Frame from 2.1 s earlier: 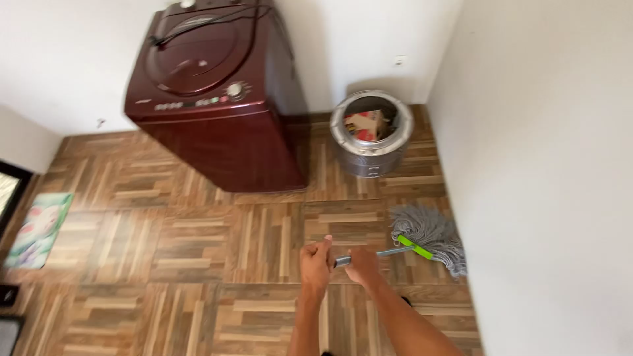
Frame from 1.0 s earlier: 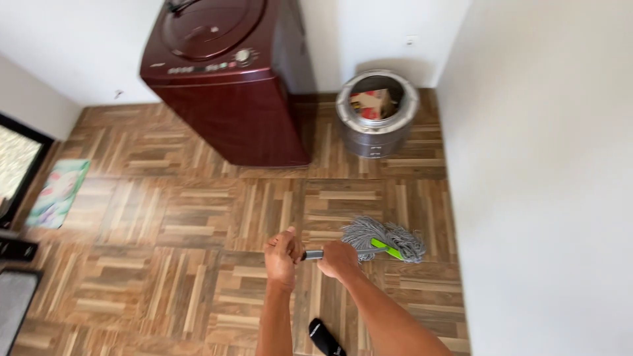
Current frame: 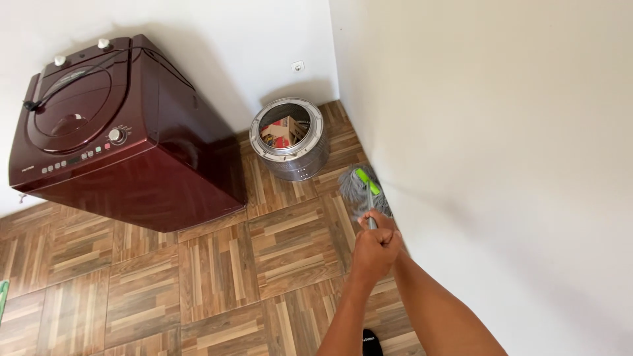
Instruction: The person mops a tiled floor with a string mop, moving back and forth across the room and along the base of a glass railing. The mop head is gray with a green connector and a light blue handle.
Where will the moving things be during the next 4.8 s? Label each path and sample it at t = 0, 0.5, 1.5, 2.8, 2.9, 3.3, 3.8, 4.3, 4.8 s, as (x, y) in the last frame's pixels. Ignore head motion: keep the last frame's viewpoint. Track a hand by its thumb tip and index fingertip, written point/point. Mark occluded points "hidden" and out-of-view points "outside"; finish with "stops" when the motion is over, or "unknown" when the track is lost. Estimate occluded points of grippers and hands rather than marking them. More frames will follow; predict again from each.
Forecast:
gray string mop with green connector: (367, 186) (393, 212) (350, 234) (312, 303) (320, 304) (238, 337) outside outside (339, 324)
left hand: (397, 235)/(383, 255) (382, 192)/(373, 211) (294, 258)/(283, 282) (203, 314)/(214, 338) (218, 319)/(228, 352) outside outside outside (245, 320)/(242, 351)
right hand: (356, 220)/(361, 218) (369, 219)/(370, 220) (311, 260)/(317, 266) (275, 314)/(279, 316) (276, 320)/(287, 316) outside outside outside (285, 339)/(300, 330)

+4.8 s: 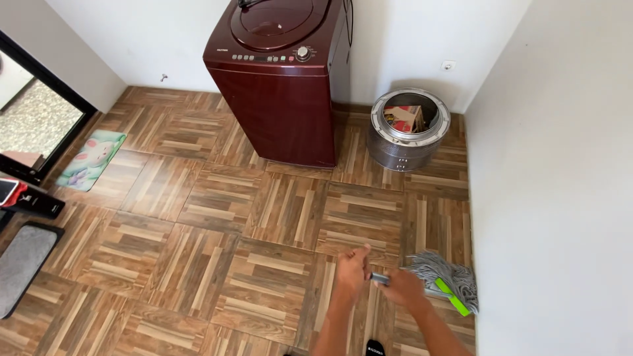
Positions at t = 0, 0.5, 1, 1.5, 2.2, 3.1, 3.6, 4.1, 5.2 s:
gray string mop with green connector: (448, 294) (353, 276) (162, 260) (194, 273) (438, 337) outside outside outside outside
left hand: (368, 245)/(358, 267) (259, 256)/(249, 284) (122, 276)/(124, 294) (126, 275)/(119, 297) (381, 307)/(373, 333) (455, 351)/outside (440, 350)/outside (357, 348)/outside outside
right hand: (374, 283)/(387, 284) (301, 286)/(301, 284) (172, 275)/(174, 278) (166, 288)/(170, 295) (384, 334)/(384, 329) outside (417, 342)/(416, 335) outside outside

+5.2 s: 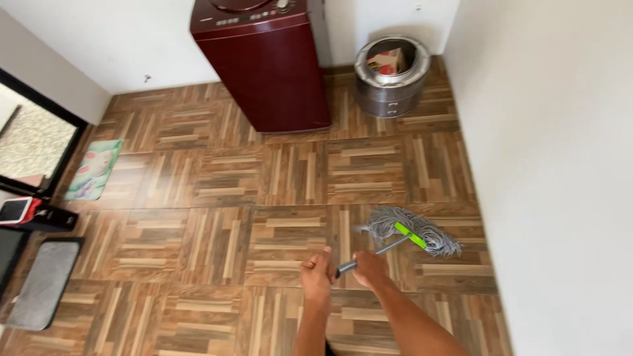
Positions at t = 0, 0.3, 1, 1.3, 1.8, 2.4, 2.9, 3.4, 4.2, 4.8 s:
gray string mop with green connector: (408, 235) (487, 237) (355, 286) (337, 290) (456, 289) (411, 264) (295, 236) (377, 201) (339, 157) (334, 137)
left hand: (328, 248)/(321, 275) (433, 242)/(425, 267) (324, 270)/(331, 295) (313, 285)/(319, 311) (351, 286)/(360, 311) (316, 289)/(318, 323) (265, 272)/(264, 304) (348, 196)/(352, 209) (275, 131)/(268, 150) (277, 132)/(281, 145)
right hand: (360, 267)/(354, 269) (435, 264)/(432, 264) (314, 298)/(316, 300) (315, 315)/(317, 322) (383, 309)/(388, 306) (353, 291)/(352, 297) (277, 271)/(284, 273) (358, 217)/(359, 220) (304, 178)/(308, 183) (302, 165)/(307, 171)

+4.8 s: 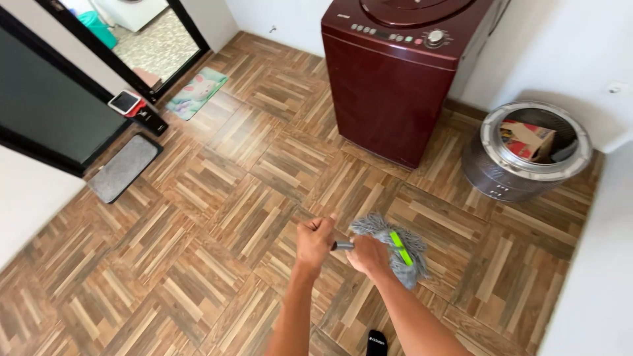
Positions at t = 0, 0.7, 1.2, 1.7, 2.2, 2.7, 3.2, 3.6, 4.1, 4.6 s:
gray string mop with green connector: (399, 248) (479, 277) (354, 189) (344, 158) (519, 212) (461, 162) (361, 133) (423, 168) (420, 170) (305, 115)
left hand: (336, 217)/(331, 238) (422, 243)/(418, 257) (311, 167)/(302, 182) (300, 149)/(292, 165) (443, 195)/(425, 206) (384, 141)/(369, 150) (353, 138)/(350, 152) (351, 132)/(350, 146) (351, 124)/(340, 143) (277, 98)/(274, 113)
right hand: (349, 247)/(352, 250) (422, 268)/(419, 265) (325, 198)/(325, 198) (315, 182)/(315, 184) (454, 225)/(454, 233) (390, 184)/(392, 188) (349, 161)/(344, 165) (371, 176)/(373, 182) (373, 177)/(371, 181) (291, 131)/(292, 137)

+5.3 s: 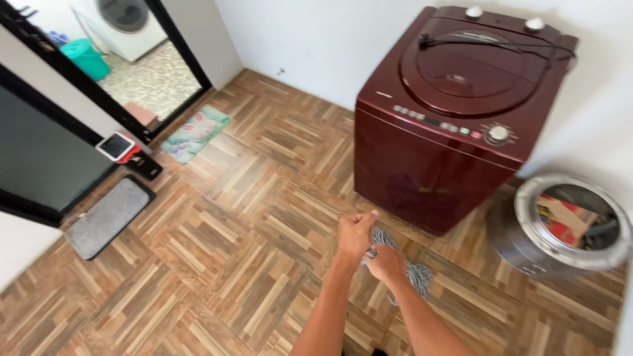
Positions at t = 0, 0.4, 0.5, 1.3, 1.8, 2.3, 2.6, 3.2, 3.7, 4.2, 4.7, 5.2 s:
gray string mop with green connector: (410, 272) (462, 325) (451, 322) (236, 214) (294, 272) (406, 352) (363, 341) (266, 321) outside outside (152, 287) (194, 338)
left hand: (377, 214)/(370, 237) (424, 240)/(406, 260) (401, 242)/(389, 263) (225, 216)/(219, 236) (228, 226)/(217, 251) (320, 292)/(308, 317) (249, 304)/(236, 335) (228, 314)/(220, 341) outside outside (161, 312)/(153, 331) (172, 266)/(161, 286)
right hand: (362, 253)/(365, 257) (408, 285)/(415, 297) (396, 285)/(401, 292) (236, 234)/(239, 237) (261, 263)/(264, 268) (349, 328)/(356, 327) (302, 330)/(299, 332) (252, 331)/(254, 333) outside outside (189, 303)/(197, 304) (205, 293)/(221, 300)

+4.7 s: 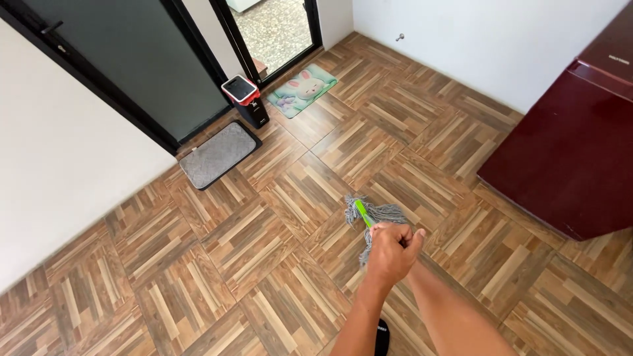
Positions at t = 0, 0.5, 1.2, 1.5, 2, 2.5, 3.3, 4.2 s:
gray string mop with green connector: (365, 214) (429, 270) (386, 231) (341, 188) (331, 197) (440, 283) (392, 234) (377, 248)
left hand: (420, 234)/(408, 252) (436, 191)/(420, 209) (347, 164)/(325, 173) (320, 147)/(296, 156) (343, 148)/(328, 160) (478, 205)/(445, 211) (355, 173)/(334, 181) (356, 206)/(345, 221)
right hand: (380, 239)/(382, 242) (412, 232)/(423, 242) (354, 209)/(357, 209) (318, 181)/(320, 188) (338, 185)/(340, 194) (439, 243)/(442, 253) (361, 210)/(360, 207) (345, 228)/(349, 236)

